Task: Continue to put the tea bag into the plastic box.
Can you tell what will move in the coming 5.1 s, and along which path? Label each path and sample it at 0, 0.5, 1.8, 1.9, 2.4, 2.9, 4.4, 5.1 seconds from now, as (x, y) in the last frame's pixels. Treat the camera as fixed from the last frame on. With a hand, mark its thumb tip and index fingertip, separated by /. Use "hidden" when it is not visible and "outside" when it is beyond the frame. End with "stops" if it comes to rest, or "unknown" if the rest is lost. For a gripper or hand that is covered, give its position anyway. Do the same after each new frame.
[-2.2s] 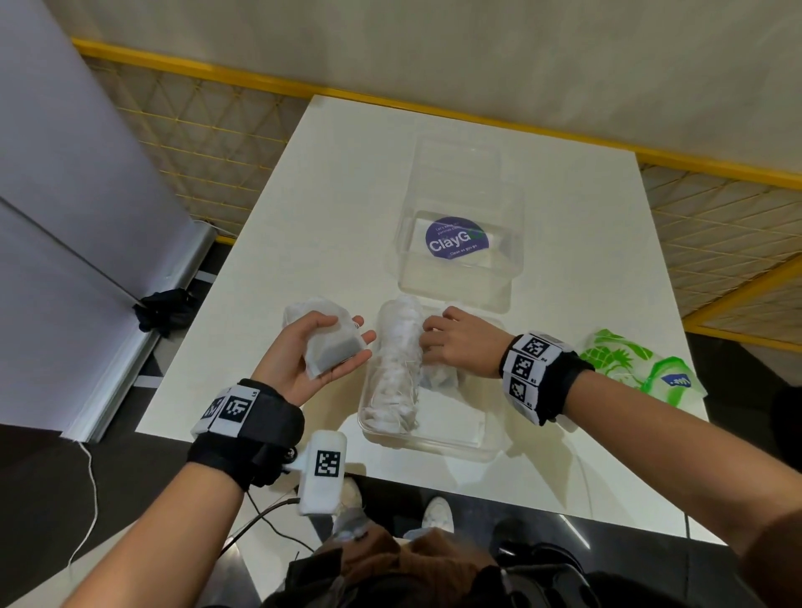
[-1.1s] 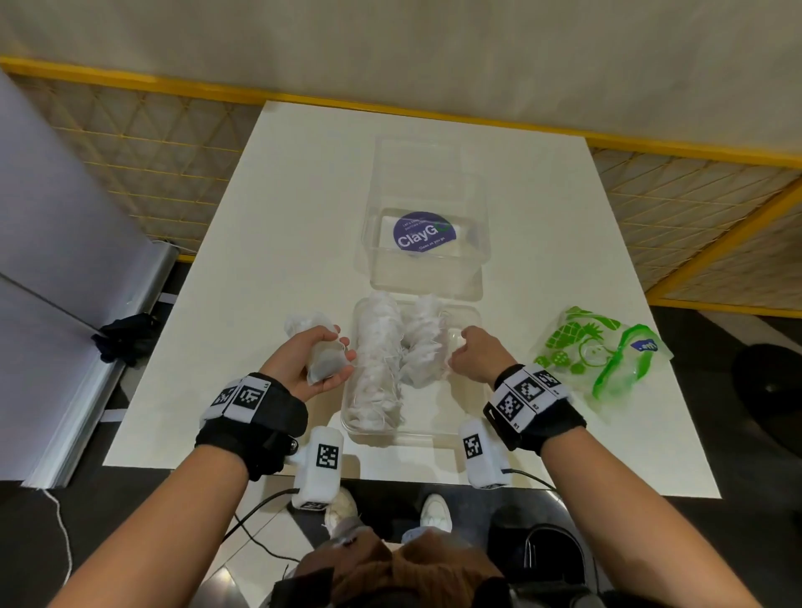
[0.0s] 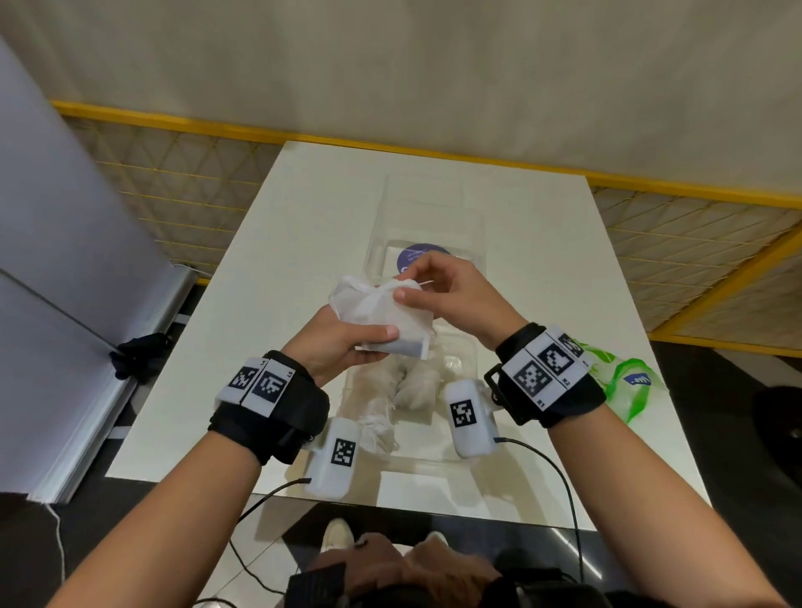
white tea bag bunch: (366, 308) (333, 276) (310, 310) (318, 314) (341, 325) (357, 333) hidden hidden
white tea bag: (407, 320) (381, 276) (411, 368) (414, 403) (410, 395) (415, 399) hidden hidden
left hand: (401, 332)/(398, 298) (377, 291)/(379, 265) (339, 312)/(340, 307) (333, 311)/(340, 306) (358, 325)/(361, 323) (370, 343)/(373, 335) (343, 366)/(343, 349) (350, 394)/(353, 356)
right hand: (394, 293)/(403, 282) (374, 244)/(374, 242) (429, 359)/(416, 346) (430, 390)/(412, 383) (425, 383)/(401, 368) (402, 397)/(398, 357) (443, 422)/(406, 405) (406, 427)/(425, 367)

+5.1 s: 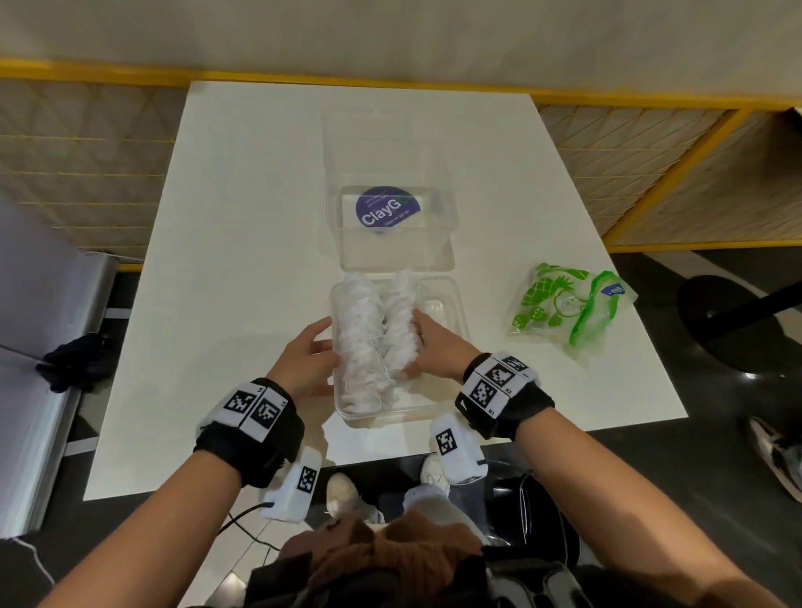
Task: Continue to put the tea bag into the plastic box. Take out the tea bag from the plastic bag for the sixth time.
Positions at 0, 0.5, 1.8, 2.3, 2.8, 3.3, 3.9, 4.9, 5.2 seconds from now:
green and clear plastic bag: (570, 303) (570, 303) (620, 298) (602, 302) (596, 294) (641, 303) (607, 306) stops
white tea bag bunch: hidden hidden hidden hidden (599, 282) (616, 269) (543, 239) (329, 261) (335, 262)
left hand: (341, 358)/(334, 319) (340, 360)/(335, 320) (577, 314)/(600, 312) (562, 323)/(572, 288) (559, 306)/(553, 270) (571, 280)/(583, 270) (554, 197)/(569, 201) (323, 239)/(341, 234) (301, 243)/(312, 247)
right hand: (405, 379)/(410, 316) (416, 324)/(412, 286) (576, 314)/(574, 318) (579, 305)/(568, 308) (600, 268)/(597, 262) (627, 246)/(628, 239) (549, 236)/(563, 210) (368, 227)/(355, 217) (366, 236)/(352, 208)

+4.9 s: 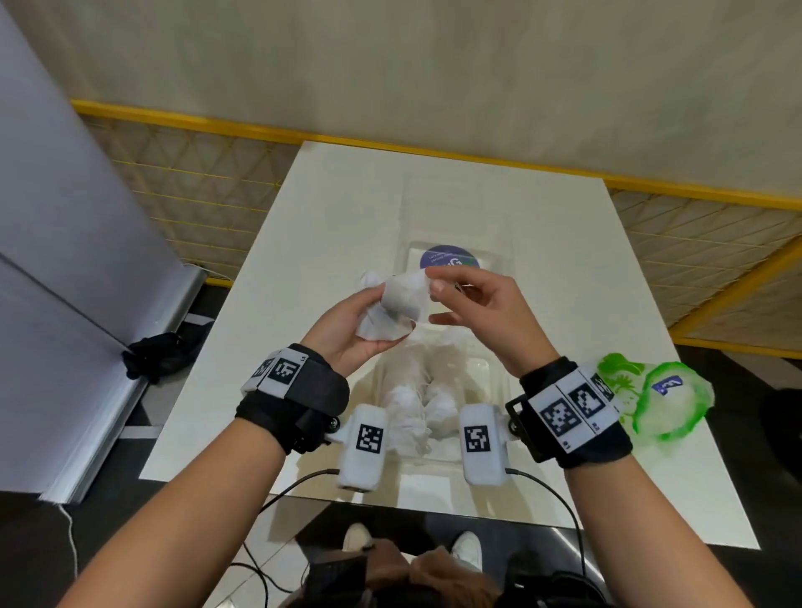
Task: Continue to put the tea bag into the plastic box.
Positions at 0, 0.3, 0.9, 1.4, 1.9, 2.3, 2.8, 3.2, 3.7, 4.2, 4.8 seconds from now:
white tea bag bunch: (392, 306) (396, 308) (371, 327) (379, 321) (405, 297) (421, 321) (459, 415) (455, 444) (444, 442) stops
left hand: (390, 286)/(407, 284) (371, 286)/(380, 291) (371, 263)/(397, 292) (395, 339)/(381, 294) (388, 313)/(385, 282) (418, 353)/(409, 301) (391, 374)/(388, 342) (373, 384)/(369, 364) (377, 382)/(372, 364) (384, 404)/(383, 376) (386, 406)/(383, 374)
right hand: (433, 282)/(423, 272) (429, 289)/(422, 264) (362, 303)/(371, 290) (378, 305)/(367, 289) (416, 295)/(401, 271) (440, 327)/(432, 308) (468, 401)/(460, 392) (472, 425)/(462, 435) (462, 453)/(468, 395) (472, 443)/(465, 427) (454, 344)/(459, 352)

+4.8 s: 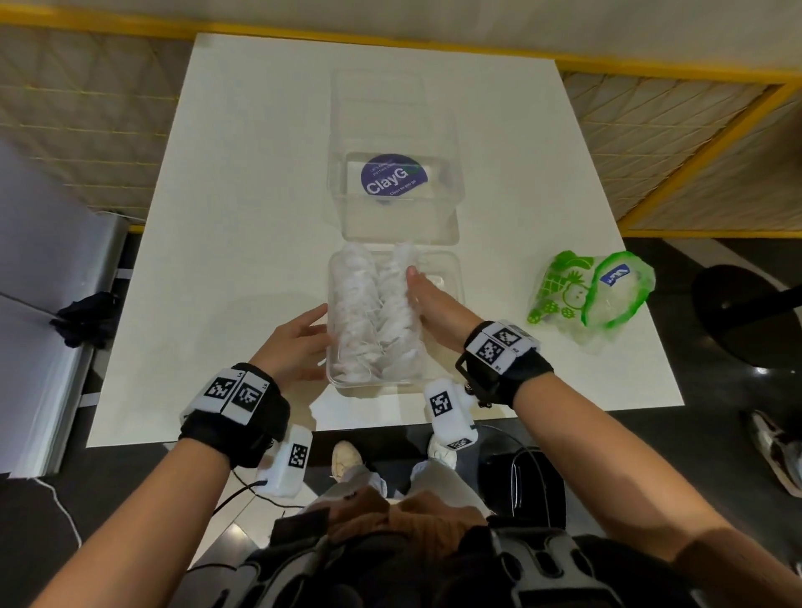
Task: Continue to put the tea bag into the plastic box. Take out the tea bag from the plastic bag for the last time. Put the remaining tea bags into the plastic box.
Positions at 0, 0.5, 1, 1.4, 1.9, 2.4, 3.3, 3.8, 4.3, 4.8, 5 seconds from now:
green and clear plastic bag: (593, 291) (607, 291) (604, 286) (613, 289) (597, 280) (597, 280) (601, 279) (595, 276) stops
white tea bag bunch: hidden hidden hidden hidden hidden hidden (609, 271) (659, 237) (631, 231) (479, 224) (420, 215)
left hand: (339, 336)/(333, 303) (589, 278)/(578, 238) (581, 285)/(592, 257) (588, 285)/(617, 265) (585, 295)/(579, 267) (589, 292)/(577, 272) (572, 288)/(568, 262) (586, 240)/(616, 199) (612, 233)/(621, 212) (450, 223)/(460, 207) (396, 226)/(384, 200)
right hand: (401, 262)/(411, 270) (658, 288)/(654, 279) (623, 322)/(604, 309) (574, 303)/(564, 298) (579, 292)/(564, 289) (580, 303)/(562, 293) (611, 280)/(606, 277) (646, 237)/(644, 231) (642, 220)/(609, 213) (508, 203)/(495, 203) (451, 196)/(432, 194)

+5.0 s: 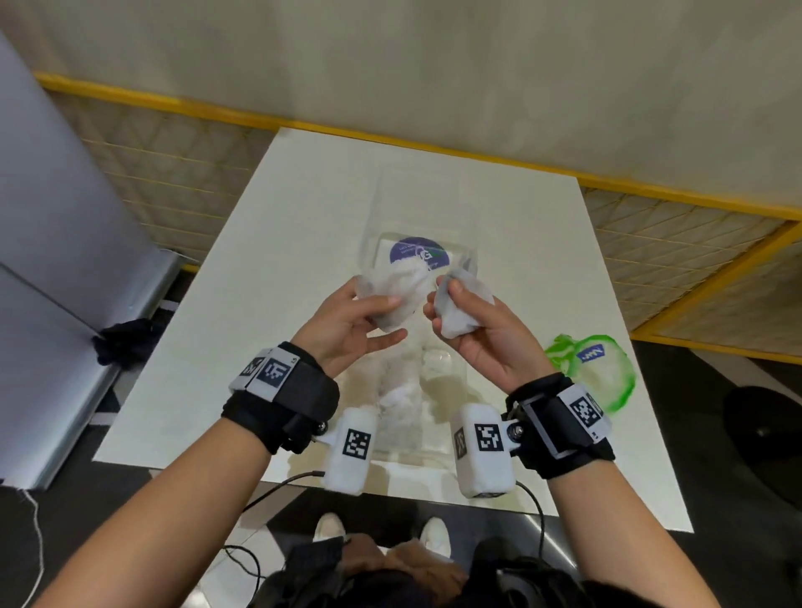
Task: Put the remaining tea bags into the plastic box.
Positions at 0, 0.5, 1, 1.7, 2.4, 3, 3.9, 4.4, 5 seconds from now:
white tea bag bunch: (426, 295) (353, 304) (315, 286) (320, 295) (323, 301) (319, 353) (330, 341) (324, 308) (380, 316)
left hand: (404, 301)/(398, 278) (368, 303)/(368, 294) (325, 284)/(335, 278) (336, 287)/(339, 283) (334, 284)/(360, 279) (310, 263)/(382, 310) (355, 358)/(377, 332) (347, 319)/(331, 253) (373, 326)/(368, 292)
right hand: (453, 283)/(438, 279) (370, 254)/(345, 279) (366, 291)/(374, 265) (387, 303)/(388, 294) (358, 270)/(355, 276) (314, 313)/(311, 310) (321, 311)/(324, 291) (337, 284)/(318, 266) (388, 311)/(384, 290)

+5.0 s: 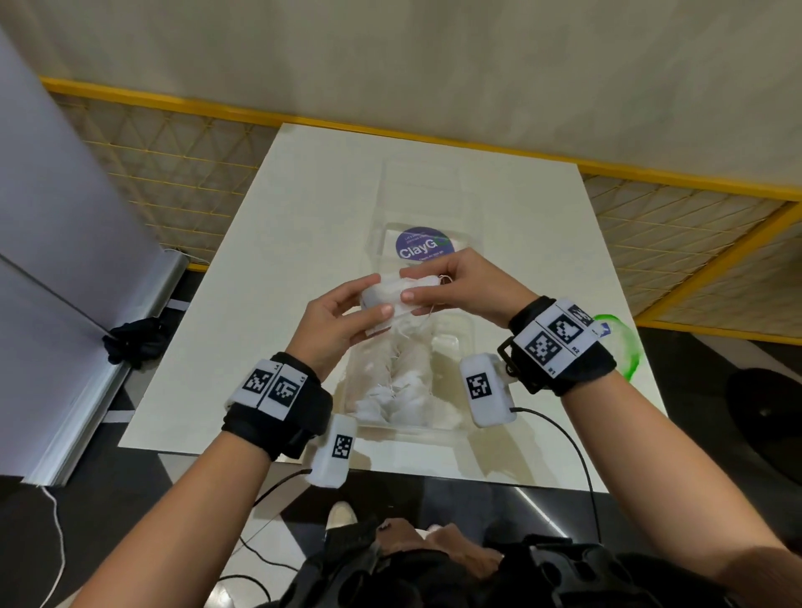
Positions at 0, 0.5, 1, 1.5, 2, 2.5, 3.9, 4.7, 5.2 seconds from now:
white tea bag bunch: (397, 297) (452, 324) (437, 339) (450, 368) (425, 404) (401, 409) stops
left hand: (389, 308)/(383, 276) (445, 348)/(444, 303) (440, 374)/(429, 329) (419, 415)/(433, 376) (408, 387)/(432, 356) (413, 372)/(437, 332) (379, 423)/(378, 399) (364, 341)/(355, 321) (361, 346)/(356, 318)
right hand: (404, 292)/(398, 274) (461, 335)/(441, 289) (457, 350)/(448, 333) (464, 368)/(452, 355) (443, 397)/(428, 396) (408, 405)/(405, 407) (431, 405)/(426, 398) (443, 312)/(430, 327) (431, 308)/(418, 321)

